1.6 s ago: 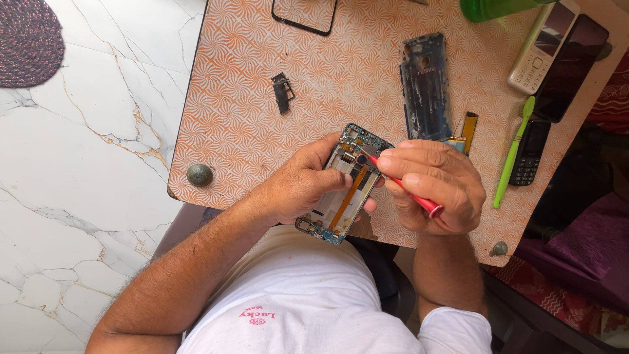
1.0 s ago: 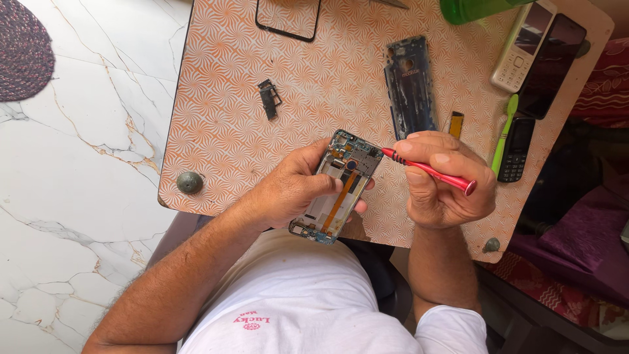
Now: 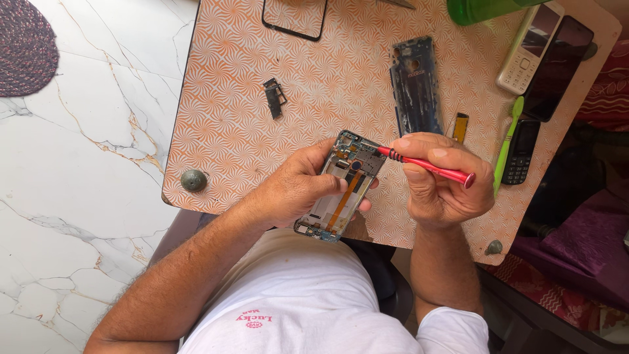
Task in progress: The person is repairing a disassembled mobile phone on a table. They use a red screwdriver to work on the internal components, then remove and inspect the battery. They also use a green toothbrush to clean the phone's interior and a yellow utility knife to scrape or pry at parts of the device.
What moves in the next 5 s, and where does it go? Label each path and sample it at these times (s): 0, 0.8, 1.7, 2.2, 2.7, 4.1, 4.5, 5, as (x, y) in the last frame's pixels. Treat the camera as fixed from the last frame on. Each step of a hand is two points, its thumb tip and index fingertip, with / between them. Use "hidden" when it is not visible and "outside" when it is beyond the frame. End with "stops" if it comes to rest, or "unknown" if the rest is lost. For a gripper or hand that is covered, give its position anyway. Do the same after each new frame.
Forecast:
red screwdriver: (419, 163) (424, 157) (427, 157) (427, 157) (411, 166) (409, 166) (400, 162) (428, 154)
right hand: (411, 165)/(441, 151) (419, 163)/(449, 147) (421, 159)/(451, 146) (420, 160)/(450, 146) (408, 171)/(435, 153) (401, 168)/(429, 153) (397, 166)/(421, 151) (429, 162)/(454, 140)

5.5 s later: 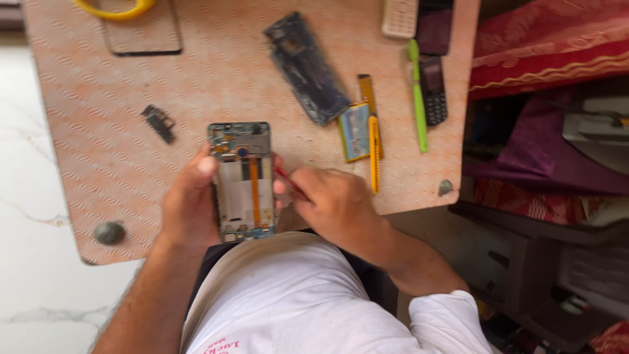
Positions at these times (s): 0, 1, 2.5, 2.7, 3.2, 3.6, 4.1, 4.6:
opened smartphone with exposed circuit board: (243, 182) (257, 175) (259, 179) stops
red screwdriver: (295, 187) (299, 173) stops
green toothbrush: (418, 96) (400, 111) (288, 131) (293, 141) (279, 136) (280, 137) (282, 136) (289, 152)
left hand: (207, 160)/(259, 142) (252, 179)/(273, 137) (258, 187)/(266, 120) stops
right hand: (294, 190)/(299, 179) (422, 115)/(422, 117) (322, 129)/(299, 123) (323, 132)/(297, 125) (309, 135)/(283, 127) (310, 132)/(286, 125) (310, 136)/(287, 128) (314, 141)/(294, 136)

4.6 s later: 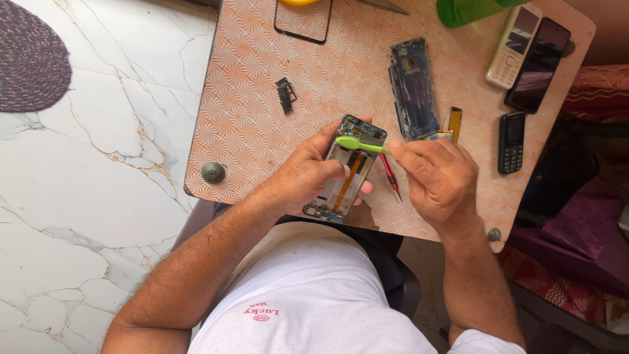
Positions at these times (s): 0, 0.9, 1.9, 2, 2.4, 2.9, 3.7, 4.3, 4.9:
green toothbrush: (387, 150) (393, 135) (403, 130) (408, 135) (416, 140) (412, 159) (482, 162) (479, 170) (479, 170)
left hand: (344, 174)/(367, 119) (345, 175)/(367, 120) (343, 170)/(362, 120) (342, 170)/(361, 121) (340, 171)/(363, 117) (340, 171)/(362, 116) (333, 170)/(351, 123) (338, 181)/(364, 136) (337, 172)/(359, 132)
right hand: (405, 149)/(394, 138) (404, 142)/(397, 130) (409, 140)/(406, 123) (415, 144)/(410, 127) (421, 149)/(419, 132) (421, 161)/(417, 146) (479, 171)/(486, 172) (383, 181)/(392, 163) (460, 165)/(478, 147)

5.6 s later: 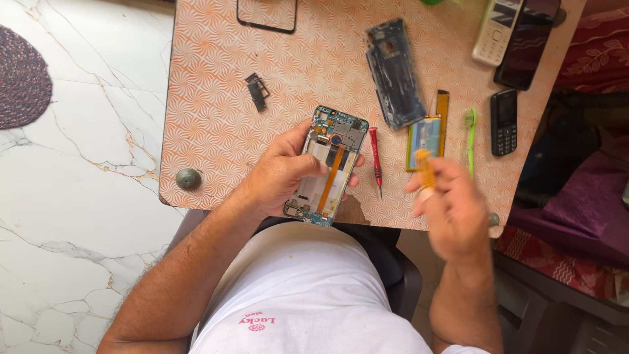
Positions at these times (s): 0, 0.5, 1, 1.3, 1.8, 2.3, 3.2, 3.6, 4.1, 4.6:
opened smartphone with exposed circuit board: (326, 166) (323, 171) (329, 172) (331, 174) (330, 172) (329, 174) (332, 175) (334, 178) stops
yellow utility knife: (427, 177) (442, 221) (423, 210) (413, 205) (418, 193) (434, 184) (424, 167) stops
left hand: (320, 172)/(344, 129) (314, 174)/(341, 132) (322, 180)/(347, 140) (326, 182)/(350, 142) (324, 181)/(350, 140) (323, 182)/(351, 141) (331, 179)/(349, 134) (346, 171)/(353, 144) stops
right hand: (429, 190)/(431, 163) (431, 204)/(414, 176) (404, 197)/(415, 185) (396, 191)/(407, 181) (399, 187)/(407, 170) (419, 184)/(423, 163) (419, 172)/(414, 154) (424, 175)/(416, 159) stops

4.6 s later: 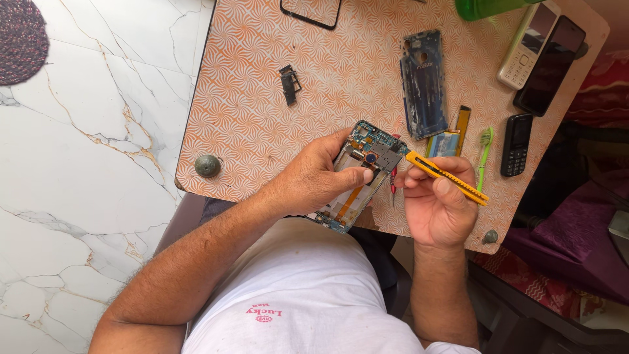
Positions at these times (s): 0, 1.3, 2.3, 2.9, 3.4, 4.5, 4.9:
opened smartphone with exposed circuit board: (359, 177) (356, 180) (356, 183) (360, 182) (361, 169) (369, 167) (369, 166)
yellow utility knife: (445, 178) (444, 181) (425, 183) (430, 191) (428, 182) (428, 190) (429, 190)
left hand: (369, 176)/(377, 148) (369, 170)/(376, 142) (356, 178)/(373, 139) (357, 178)/(376, 155) (358, 180)/(376, 150) (347, 186)/(385, 149) (356, 181)/(384, 152)
right hand: (441, 185)/(435, 168) (396, 187)/(435, 164) (377, 181)/(413, 166) (381, 187)/(421, 175) (381, 179)/(417, 168) (377, 177)/(416, 176) (379, 179)/(420, 175)

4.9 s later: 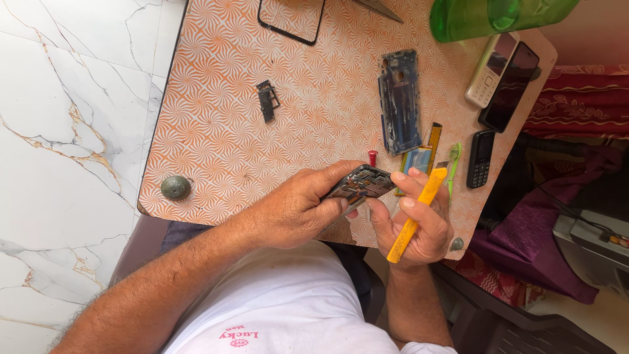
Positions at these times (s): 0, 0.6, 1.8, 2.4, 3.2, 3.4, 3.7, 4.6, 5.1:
opened smartphone with exposed circuit board: (358, 188) (356, 191) (334, 195) (321, 175) (322, 195) (321, 195) (322, 196) (321, 190) (325, 190)
red screwdriver: (372, 162) (372, 162) (372, 162) (372, 162) (400, 193) (392, 187) (386, 179) (380, 174) (391, 180)
yellow utility knife: (418, 214) (418, 218) (446, 206) (433, 202) hidden hidden hidden hidden hidden
left hand: (344, 203)/(372, 174) (344, 204)/(371, 172) (340, 190)/(360, 173) (322, 168)/(316, 139) (336, 174)/(324, 171) (336, 173)/(322, 172) (336, 173)/(320, 170) (338, 167)/(323, 163) (340, 169)/(324, 165)
right hand: (367, 200)/(410, 200) (367, 202)/(410, 201) (419, 199)/(438, 188) (428, 192)/(434, 173) (408, 204)/(445, 190) (396, 194)/(453, 187) (388, 184)/(441, 177) (372, 182)/(399, 160) (386, 189)/(403, 168)

